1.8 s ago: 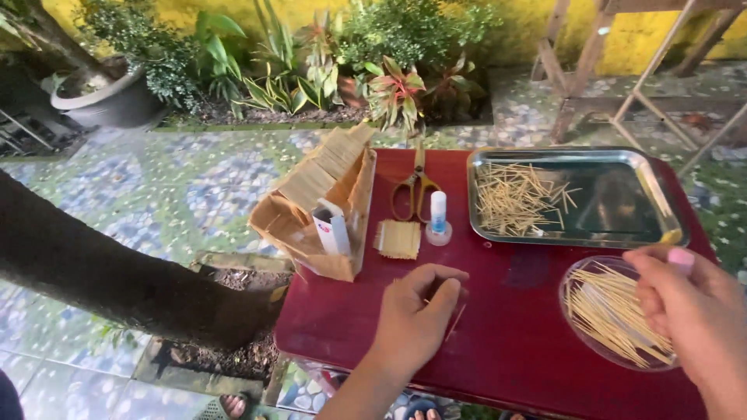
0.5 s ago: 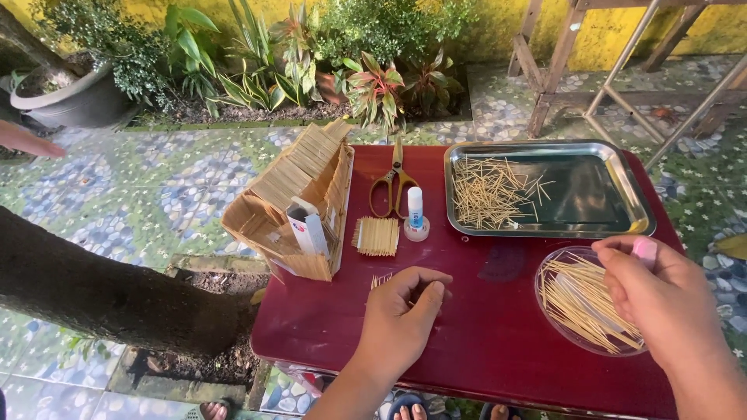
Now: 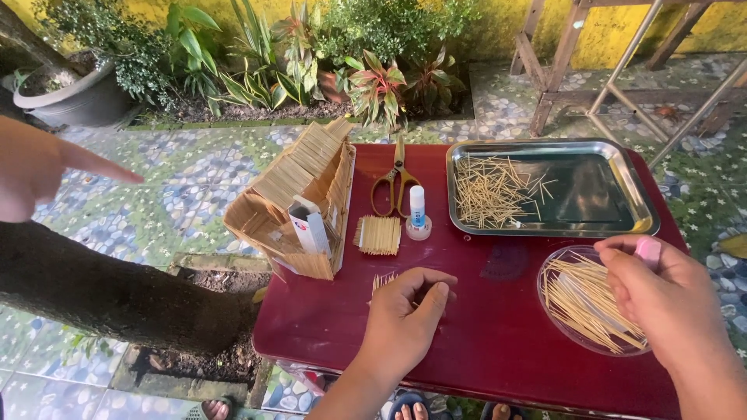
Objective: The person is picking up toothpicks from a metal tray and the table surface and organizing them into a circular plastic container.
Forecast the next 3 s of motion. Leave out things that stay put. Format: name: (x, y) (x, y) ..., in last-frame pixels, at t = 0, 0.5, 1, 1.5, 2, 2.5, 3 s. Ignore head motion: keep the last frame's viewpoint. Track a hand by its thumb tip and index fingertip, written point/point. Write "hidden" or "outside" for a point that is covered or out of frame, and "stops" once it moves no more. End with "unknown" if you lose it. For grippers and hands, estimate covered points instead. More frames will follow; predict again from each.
small pink tool: (648, 251) (645, 252) (644, 253) (643, 252) (636, 252) (566, 185) (571, 184)
right hand: (604, 252)/(597, 254) (602, 254)/(593, 255) (601, 255)/(592, 253) (603, 254)/(592, 259) (600, 246)/(576, 243) (561, 167)/(524, 181) (561, 169)/(530, 181)

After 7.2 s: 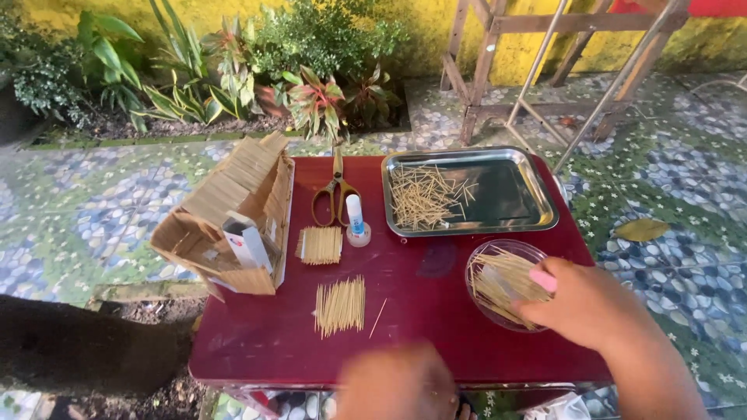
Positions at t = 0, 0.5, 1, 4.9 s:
small pink tool: (543, 279) (543, 278) (532, 271) (440, 318)
left hand: (427, 351)/(404, 350) (383, 306)/(319, 272) (384, 308)/(321, 271) unknown
right hand: (516, 301)/(539, 273) (510, 305)/(540, 271) (504, 293)/(529, 265) (427, 334)/(401, 277)

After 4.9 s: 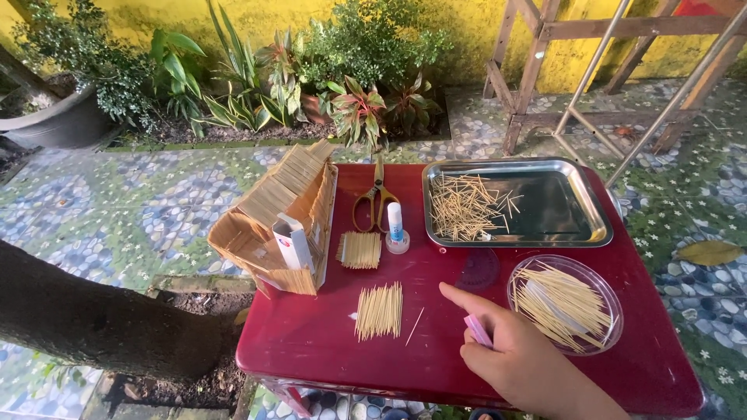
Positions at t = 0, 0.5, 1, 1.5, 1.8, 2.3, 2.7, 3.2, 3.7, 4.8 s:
yellow-handled scissors: (378, 192) (378, 192) (378, 192) (378, 192) (378, 192) (378, 192) (378, 192) (384, 185) (384, 178) (702, 271)
small pink tool: (477, 330) (478, 331) (486, 322) (499, 309) (504, 305) (508, 304) (511, 304) (513, 301) (544, 288) outside
right hand: (463, 345)/(438, 286) (464, 346)/(438, 285) (472, 335)/(445, 283) (492, 327)/(463, 275) (500, 324)/(468, 273) (506, 323)/(474, 274) (510, 322)/(475, 276) (513, 321)/(475, 278) (534, 307)/(499, 270) (728, 234)/(705, 248)

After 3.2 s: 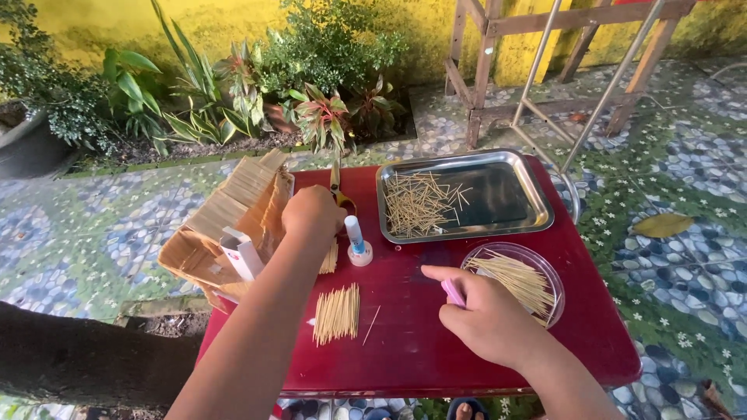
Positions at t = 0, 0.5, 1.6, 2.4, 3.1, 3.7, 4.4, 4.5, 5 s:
yellow-handled scissors: (336, 190) (335, 183) (622, 245) (633, 257) (578, 308) (574, 295) stops
round plastic container of toothpicks: (512, 287) (512, 287) (512, 287) (512, 287) (512, 287) (512, 287) (512, 287) (512, 287) (429, 280)
small pink tool: (453, 292) (480, 276) (689, 232) (691, 246) (607, 262) (586, 253) (513, 240) (494, 258) (452, 304)
left hand: (332, 217)/(326, 220) (338, 190)/(321, 207) (479, 350)/(440, 294) (486, 402)/(477, 394) (501, 349)/(526, 325) (599, 357)/(594, 322) (399, 316)/(402, 302) (371, 309)/(373, 298) (383, 315)/(389, 311)
right hand: (452, 311)/(419, 273) (471, 295)/(441, 263) (636, 209)/(619, 224) (650, 229)/(621, 246) (573, 260)/(592, 290) (558, 260)/(592, 256) (509, 251)/(511, 255) (492, 265)/(489, 271) (436, 311)/(437, 307)

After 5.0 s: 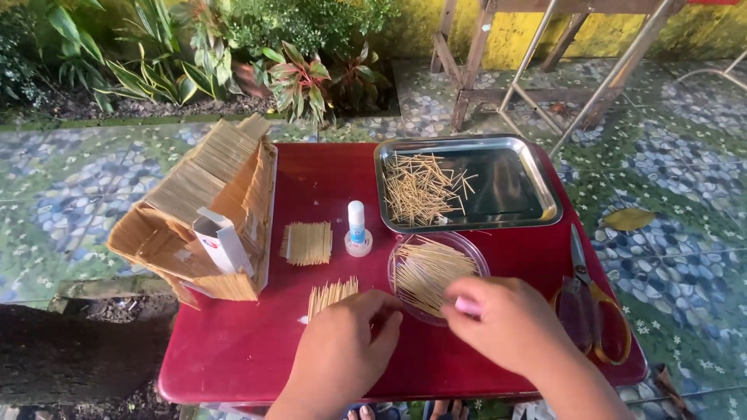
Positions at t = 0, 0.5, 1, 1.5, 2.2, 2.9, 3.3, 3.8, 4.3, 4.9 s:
round plastic container of toothpicks: (438, 276) (444, 298) stops
small pink tool: (467, 306) (470, 341) (477, 296) (483, 288) (488, 283) (473, 296) (480, 272) (443, 303) (438, 310) (440, 305)
single toothpick: hidden hidden hidden hidden hidden (418, 310) (416, 294) (423, 304) (423, 312) (420, 304)
left hand: (395, 319)/(400, 314) (400, 324)/(405, 318) (384, 316)/(393, 310) (387, 315)/(395, 310) (433, 327)/(433, 314) (419, 318)/(429, 334) (417, 316)/(420, 312) (422, 323)/(422, 330) (422, 324)/(424, 339) (408, 317)/(420, 339)
right hand: (449, 313)/(449, 307) (460, 344)/(482, 363) (459, 301)/(464, 285) (457, 285)/(451, 286) (448, 281)/(432, 289) (433, 301)/(431, 316) (472, 277)/(460, 289) (437, 316)/(459, 325) (441, 317)/(467, 341) (437, 317)/(448, 327)

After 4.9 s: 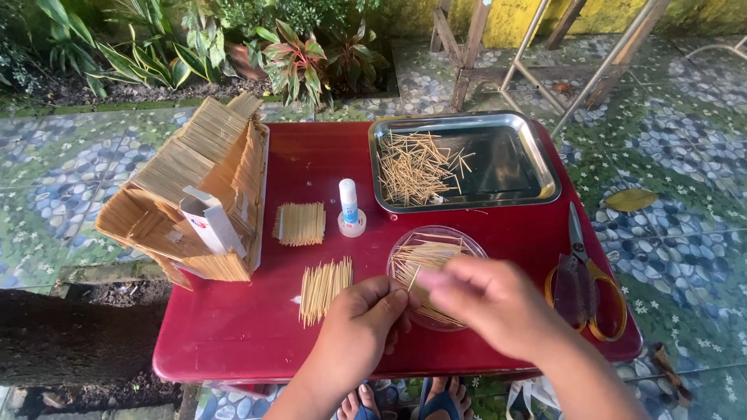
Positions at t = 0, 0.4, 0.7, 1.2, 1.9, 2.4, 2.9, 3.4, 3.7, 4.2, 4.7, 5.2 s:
small pink tool: (433, 280) (435, 269) (423, 291) (430, 295) (432, 293) (442, 257) (429, 305) (431, 293) (434, 301) (448, 261) (446, 269) (440, 288)
single toothpick: (413, 280) (419, 285) (388, 272) (421, 282) (418, 281) (418, 285) (419, 285) (421, 286) (422, 286) (417, 287) (424, 291) hidden
left hand: (401, 293)/(412, 314) (407, 295)/(408, 307) (400, 283)/(401, 298) (421, 305)/(417, 311) (414, 304)/(419, 316) (409, 303)/(413, 323) (399, 283)/(401, 297) (419, 309)/(420, 310) (418, 307)/(420, 313) (410, 304)/(422, 310) (412, 305)/(418, 317) (409, 297)/(406, 300)
right hand: (430, 292)/(441, 303) (438, 280)/(430, 291) (421, 296)/(431, 319) (423, 300)/(448, 322) (429, 299)/(456, 310) (439, 272)/(444, 289) (419, 314)/(433, 330) (422, 290)/(444, 318) (422, 296)/(431, 324) (436, 272)/(439, 299) (441, 282)/(433, 287) (429, 295)/(433, 312)

